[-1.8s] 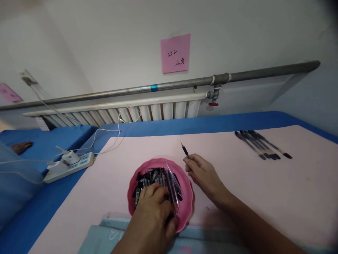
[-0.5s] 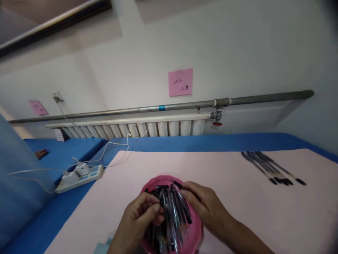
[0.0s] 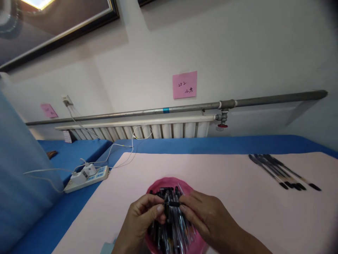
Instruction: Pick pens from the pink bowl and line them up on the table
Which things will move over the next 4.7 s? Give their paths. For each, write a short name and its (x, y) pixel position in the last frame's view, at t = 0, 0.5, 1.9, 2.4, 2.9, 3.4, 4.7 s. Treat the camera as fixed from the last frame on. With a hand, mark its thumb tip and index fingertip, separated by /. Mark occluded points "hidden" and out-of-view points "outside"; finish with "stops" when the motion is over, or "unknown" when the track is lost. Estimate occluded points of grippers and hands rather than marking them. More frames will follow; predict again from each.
clear pen with black grip: (181, 205) (180, 206) (175, 215) (174, 213) (173, 212) (174, 212) (195, 195)
left hand: (164, 203)/(163, 202) (163, 204)/(163, 203) (164, 205)/(163, 199) (163, 199)/(163, 199) (161, 197)/(163, 191) (162, 197)/(165, 194) (144, 193)/(145, 192)
right hand: (184, 206)/(181, 210) (183, 207)/(181, 210) (175, 212)/(174, 224) (176, 213)/(171, 215) (173, 207)/(172, 225) (173, 211)/(174, 223) (190, 187)/(188, 194)

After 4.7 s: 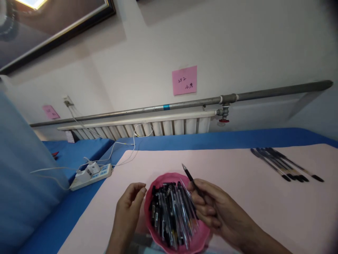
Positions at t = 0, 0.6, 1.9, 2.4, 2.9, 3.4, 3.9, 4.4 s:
clear pen with black grip: (196, 188) (192, 201) (247, 171) (260, 168) (263, 164) (260, 165) stops
black pen cap: hidden (148, 186) (238, 163) (248, 158) hidden hidden hidden hidden
left hand: (146, 188)/(147, 188) (151, 193)/(150, 195) unknown
right hand: (191, 181)/(189, 188) (183, 190)/(182, 199) (260, 180)/(246, 171) (277, 179)/(272, 182) (273, 175)/(275, 181) (210, 179)/(209, 185) (201, 174)/(203, 182) (173, 206)/(171, 206)

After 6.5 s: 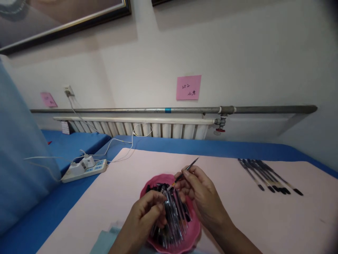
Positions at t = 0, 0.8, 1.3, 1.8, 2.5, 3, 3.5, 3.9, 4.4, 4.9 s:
clear pen with black grip: (183, 174) (162, 189) (129, 187) (132, 185) (133, 190) (159, 195) (159, 196) (156, 199) (153, 203) (153, 205)
black rubber pen grip: hidden hidden hidden hidden hidden (172, 176) (167, 182) (160, 192) hidden hidden
left hand: (163, 202)/(167, 201) (159, 198)/(162, 195) (130, 179)/(131, 174) (133, 180)/(134, 175) (137, 182)/(139, 178) (159, 198)/(163, 197) (159, 198)/(161, 194) (157, 196)/(158, 192) (155, 196)/(156, 189) (151, 193)/(152, 188)
right hand: (182, 169)/(183, 175) (167, 187)/(163, 186) (160, 208)/(155, 216) (146, 216)/(145, 218) (151, 192)/(147, 196) (174, 174)/(171, 180) (169, 182)/(169, 189) (164, 189)/(165, 197) (157, 189)/(157, 198) (158, 190)/(158, 198)

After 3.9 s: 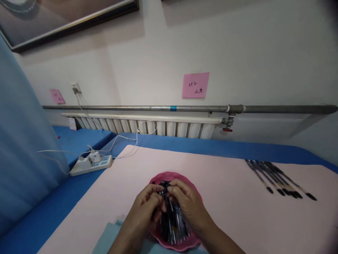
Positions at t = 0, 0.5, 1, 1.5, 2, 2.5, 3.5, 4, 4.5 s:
clear pen with black grip: (161, 196) (159, 200) (158, 202) (174, 193) (175, 194) (173, 196) (176, 192) (170, 193) (168, 196)
left hand: (162, 192)/(163, 189) (160, 192)/(161, 186) (156, 190)/(157, 185) (144, 204)/(150, 195) (147, 199)/(152, 193) (151, 201)/(156, 196) (152, 202)/(155, 198) (158, 193)/(155, 191) (160, 195)/(162, 191)
right hand: (170, 187)/(170, 194) (163, 186)/(162, 194) (163, 187)/(164, 195) (177, 176)/(179, 186) (177, 176)/(179, 187) (174, 178)/(177, 187) (177, 177)/(179, 186) (171, 193)/(162, 190) (173, 196)/(165, 199)

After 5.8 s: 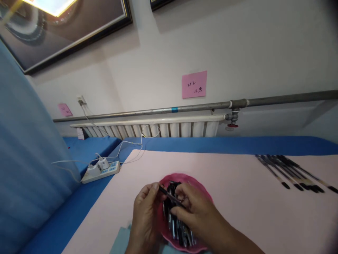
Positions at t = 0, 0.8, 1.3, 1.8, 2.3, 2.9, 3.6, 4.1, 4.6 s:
clear pen with black grip: (173, 199) (166, 191) (166, 190) (151, 200) (153, 201) (155, 198) (159, 199) (173, 214) (177, 213)
left hand: (160, 184)/(161, 188) (152, 181)/(151, 184) (153, 181)/(154, 183) (149, 182)/(151, 181) (153, 183)/(154, 183) (153, 182)/(154, 181) (155, 184)/(157, 183) (177, 198)/(178, 201) (179, 197)/(182, 204)
right hand: (176, 205)/(175, 202) (180, 198)/(177, 201) (181, 196)/(180, 202) (208, 197)/(203, 202) (205, 212)/(201, 214) (204, 217)/(199, 215) (203, 213)/(196, 210) (192, 205)/(185, 208) (181, 200)/(177, 196)

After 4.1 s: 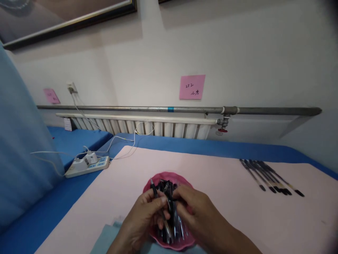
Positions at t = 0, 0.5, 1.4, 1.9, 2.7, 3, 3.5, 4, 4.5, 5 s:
clear pen with black grip: (161, 210) (165, 210) (149, 187) (150, 188) (153, 190) (153, 191) (189, 158) (185, 159) (164, 176) (161, 181)
left hand: (167, 195)/(167, 197) (169, 193)/(171, 201) (148, 179)/(151, 180) (150, 180)/(153, 181) (151, 180)/(154, 183) (152, 181)/(156, 185) (164, 183)/(166, 183) (169, 183)/(171, 186) (156, 166)/(154, 167) (157, 167)/(152, 174)
right hand: (181, 202)/(174, 205) (170, 197)/(167, 193) (169, 199)/(169, 201) (170, 195)/(171, 200) (169, 202)/(169, 207) (168, 204)/(167, 208) (190, 172)/(190, 180) (188, 174)/(187, 181) (176, 191)/(173, 196) (173, 198)/(172, 201)

